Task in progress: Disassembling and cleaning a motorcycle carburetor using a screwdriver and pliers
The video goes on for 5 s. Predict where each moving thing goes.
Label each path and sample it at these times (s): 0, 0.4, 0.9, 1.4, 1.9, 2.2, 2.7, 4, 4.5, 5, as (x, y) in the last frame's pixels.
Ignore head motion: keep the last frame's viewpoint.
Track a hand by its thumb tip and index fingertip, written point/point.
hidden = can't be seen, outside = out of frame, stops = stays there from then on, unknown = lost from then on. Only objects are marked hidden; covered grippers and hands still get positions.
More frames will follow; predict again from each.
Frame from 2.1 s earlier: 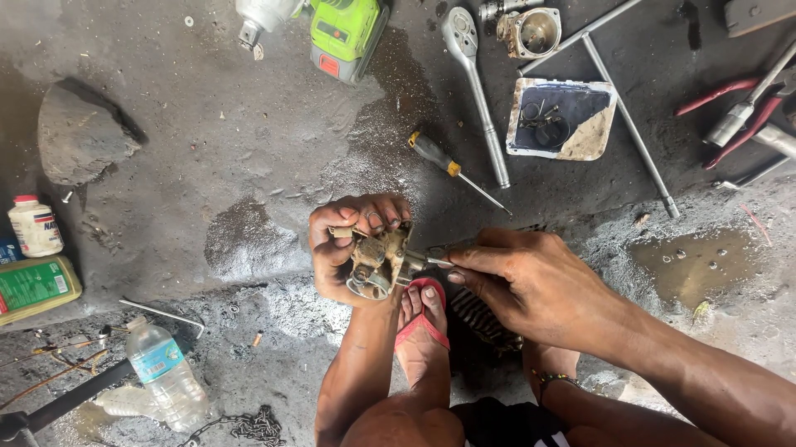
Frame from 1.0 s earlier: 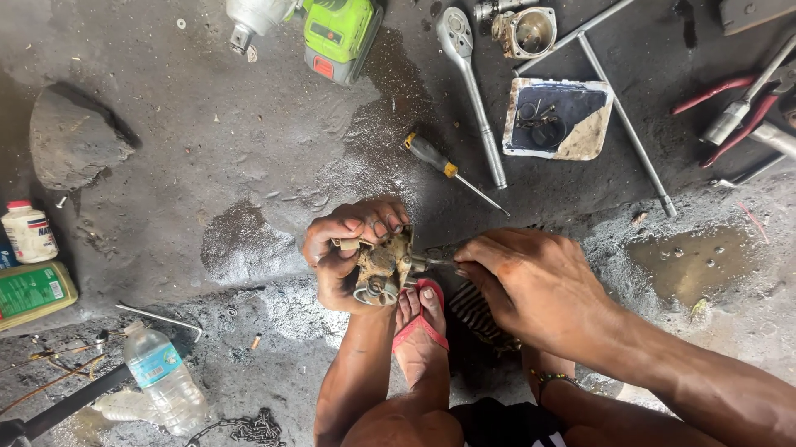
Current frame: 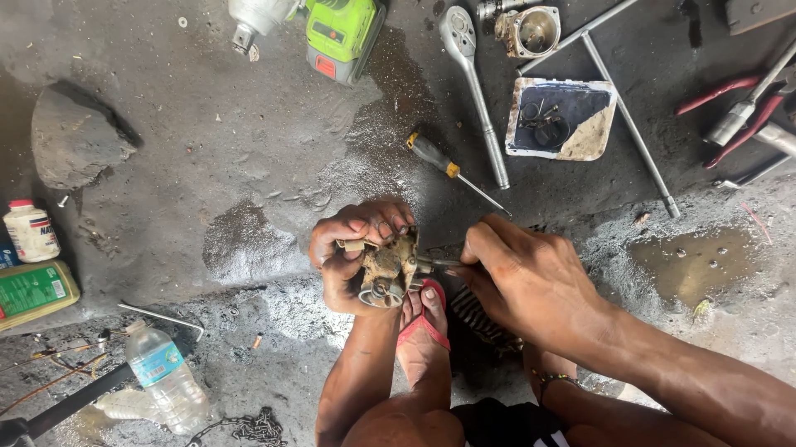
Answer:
dirty metal carburetor body: (389, 268) (395, 271) (401, 275) (401, 277) (384, 273) (393, 278) (398, 283) (394, 282) (395, 283) (403, 286)
flathead screwdriver with black and orange handle: (448, 263) (494, 249) (507, 300) (500, 302) (491, 252) (499, 298) (494, 252) (504, 302) (498, 256) (510, 305)
left hand: (356, 255)/(361, 234) (366, 259)/(369, 244) (393, 271)/(380, 244) (393, 267)/(381, 245) (360, 242)/(360, 242) (357, 242)/(365, 243) (359, 252)/(372, 251) (350, 252)/(365, 256) (353, 258)/(370, 255) (375, 264)/(390, 256)
right hand: (464, 265)/(476, 261) (443, 274)/(439, 271) (441, 270)/(454, 281) (441, 275)/(451, 282) (448, 283)/(447, 283) (439, 265)/(449, 279) (440, 281)/(447, 277) (437, 272)/(453, 291) (436, 278)/(444, 285) (440, 282)/(454, 289)

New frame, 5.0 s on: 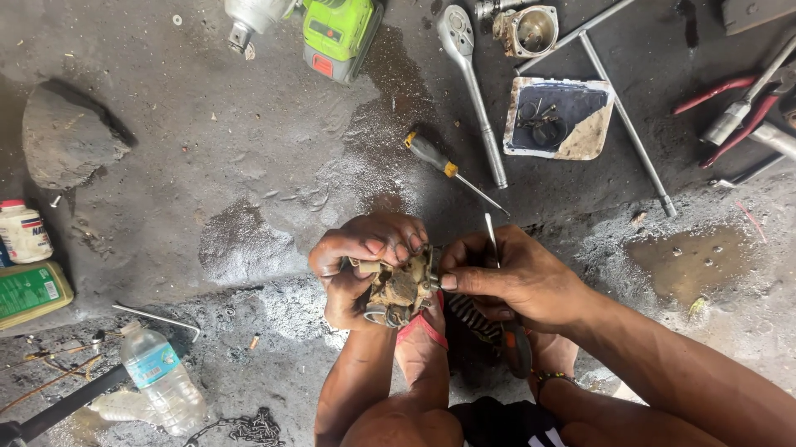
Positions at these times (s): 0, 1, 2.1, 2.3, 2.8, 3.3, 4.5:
dirty metal carburetor body: (400, 286) (401, 289) (410, 268) (415, 251) (411, 253) (409, 262) (355, 270)
flathead screwdriver with black and orange handle: (507, 304) (511, 310) (491, 255) (488, 277) (495, 280) stops
red-handled pliers: (748, 107) (748, 107) (748, 107) (748, 107) (748, 107) outside (556, 255)
bent L-shaped socket wrench: (767, 75) (767, 75) (767, 75) (767, 75) (767, 75) outside (703, 139)
left hand: (372, 264)/(387, 256) (369, 272)/(382, 260) (396, 233)/(412, 225) (395, 223)/(412, 210) (387, 240)/(397, 211) (385, 251)/(392, 218) (324, 247)/(327, 229)
right hand: (437, 282)/(451, 289) (441, 286)/(454, 295) (458, 281)/(454, 280) (465, 272)/(467, 265) (683, 81)/(714, 88) outside (599, 294)/(600, 298)

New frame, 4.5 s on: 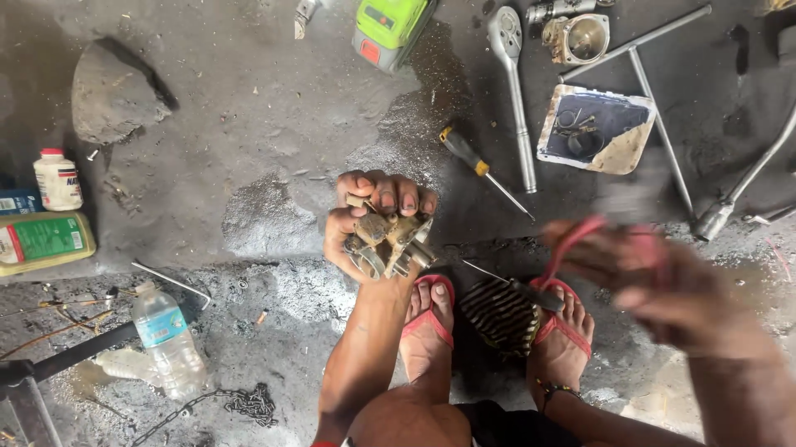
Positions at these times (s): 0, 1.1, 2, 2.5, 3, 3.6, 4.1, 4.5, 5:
dirty metal carburetor body: (387, 242) (395, 243) (400, 239) (388, 228) (368, 244) (409, 274) (413, 277) stops
red-handled pliers: (609, 236) (493, 304) (501, 297) (503, 283) (481, 258) (465, 217) (465, 219) (467, 216) (472, 214)
left hand: (360, 216)/(366, 198) (369, 221)/(375, 200) (374, 208)/(387, 190) (347, 197)/(365, 175) (337, 221)/(346, 207) (374, 247)/(396, 242) (382, 249)/(403, 245) stops
right hand: (629, 295)/(629, 299) (533, 353)/(513, 354) (516, 320)/(517, 312) (533, 326)/(519, 293) (495, 307)/(481, 304) (455, 274)/(453, 274) (461, 284)/(460, 282) (461, 282)/(465, 277) (460, 286)/(463, 284)

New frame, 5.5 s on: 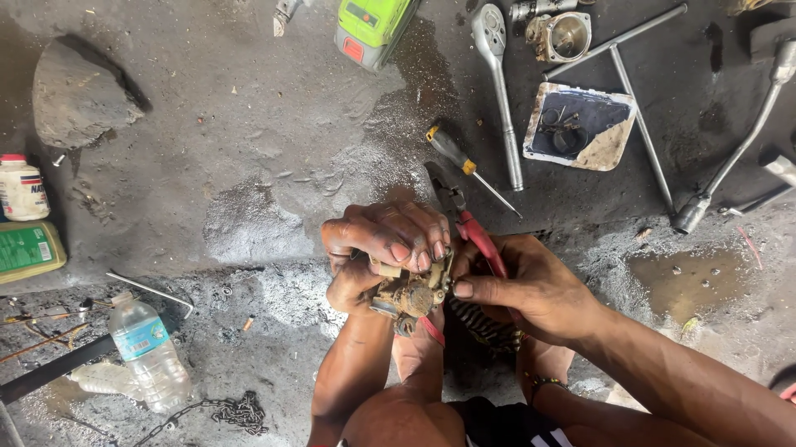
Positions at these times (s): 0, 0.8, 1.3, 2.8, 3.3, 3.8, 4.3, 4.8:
dirty metal carburetor body: (413, 293) (415, 295) (415, 293) (348, 245) (335, 246) (338, 247) (344, 242) (345, 241)
red-handled pliers: (466, 223) (464, 224) (461, 225) (471, 258) (463, 291) (463, 294) (467, 291) (471, 296)
left hand: (382, 267)/(401, 260) (383, 265)/(404, 260) (385, 266)/(406, 261) (311, 221)/(317, 203) (298, 227)/(303, 208) (303, 226)/(309, 205) (313, 221)/(319, 198) (312, 220)/(323, 204)
right hand: (457, 289)/(458, 287) (455, 293)/(459, 291) (461, 282)/(449, 273) (513, 307)/(454, 272) (506, 346)/(451, 308) (499, 343)/(450, 316) (506, 345)/(483, 346) (503, 351)/(503, 356)

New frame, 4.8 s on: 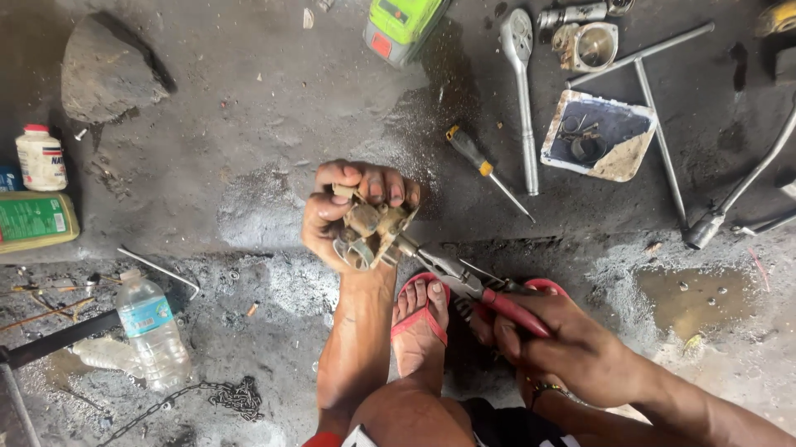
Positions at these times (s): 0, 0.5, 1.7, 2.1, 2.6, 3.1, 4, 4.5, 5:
dirty metal carburetor body: (371, 231) (219, 232) (422, 285) (425, 289) (417, 285) (418, 286) (419, 284) (418, 308) (407, 295)
red-handled pliers: (488, 296) (516, 300) (543, 290) (546, 295) (548, 273) (536, 276) (540, 288) (524, 292) (555, 244)
small brass carburetor jet: hidden (448, 253) (487, 211) (476, 218) (475, 208) (475, 212) (483, 207) (474, 225) hidden
left hand: (340, 208)/(353, 193) (176, 217)/(161, 192) (419, 242)/(462, 213) (421, 246)/(459, 223) (411, 241)/(469, 200) (414, 243)/(476, 198) (417, 242)/(475, 201) (416, 259)/(472, 204) (394, 250)/(434, 189)
right hand: (516, 351)/(516, 356) (549, 361)/(555, 372) (561, 359)/(569, 356) (565, 330)/(552, 335) (549, 296)/(559, 279) (542, 302)/(538, 280) (570, 354)/(568, 347) (561, 355)/(557, 348) (553, 318)/(558, 312)

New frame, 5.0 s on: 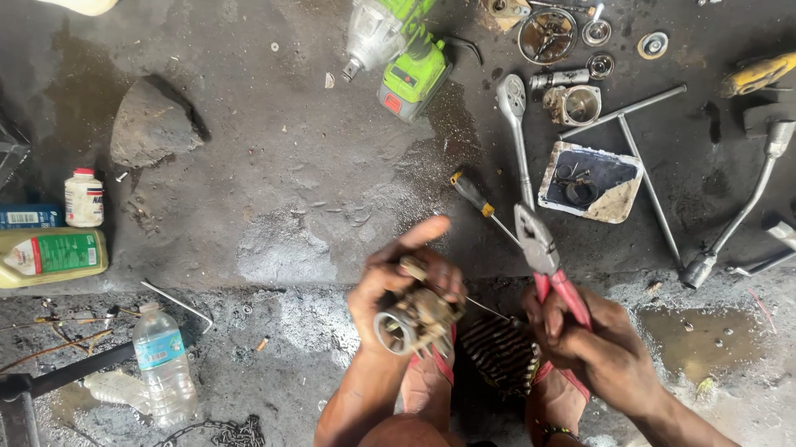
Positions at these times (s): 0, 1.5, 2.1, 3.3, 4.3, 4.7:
dirty metal carburetor body: (417, 318) (415, 281) (438, 291) (423, 254) (361, 237) (404, 244)
red-handled pliers: (549, 271) (465, 267) stops
small brass carburetor jet: hidden (451, 191) (448, 233) (540, 200) hidden hidden
left hand: (405, 276)/(441, 223) (405, 248)/(438, 224) (438, 241)/(454, 232) (419, 205)/(436, 205) (333, 224)/(349, 194) (381, 200)/(406, 201)
right hand: (554, 343)/(558, 337) (446, 180)/(442, 154) (467, 236)/(473, 231) (548, 208)/(552, 195) (611, 224)/(611, 210) (616, 195)/(621, 183)

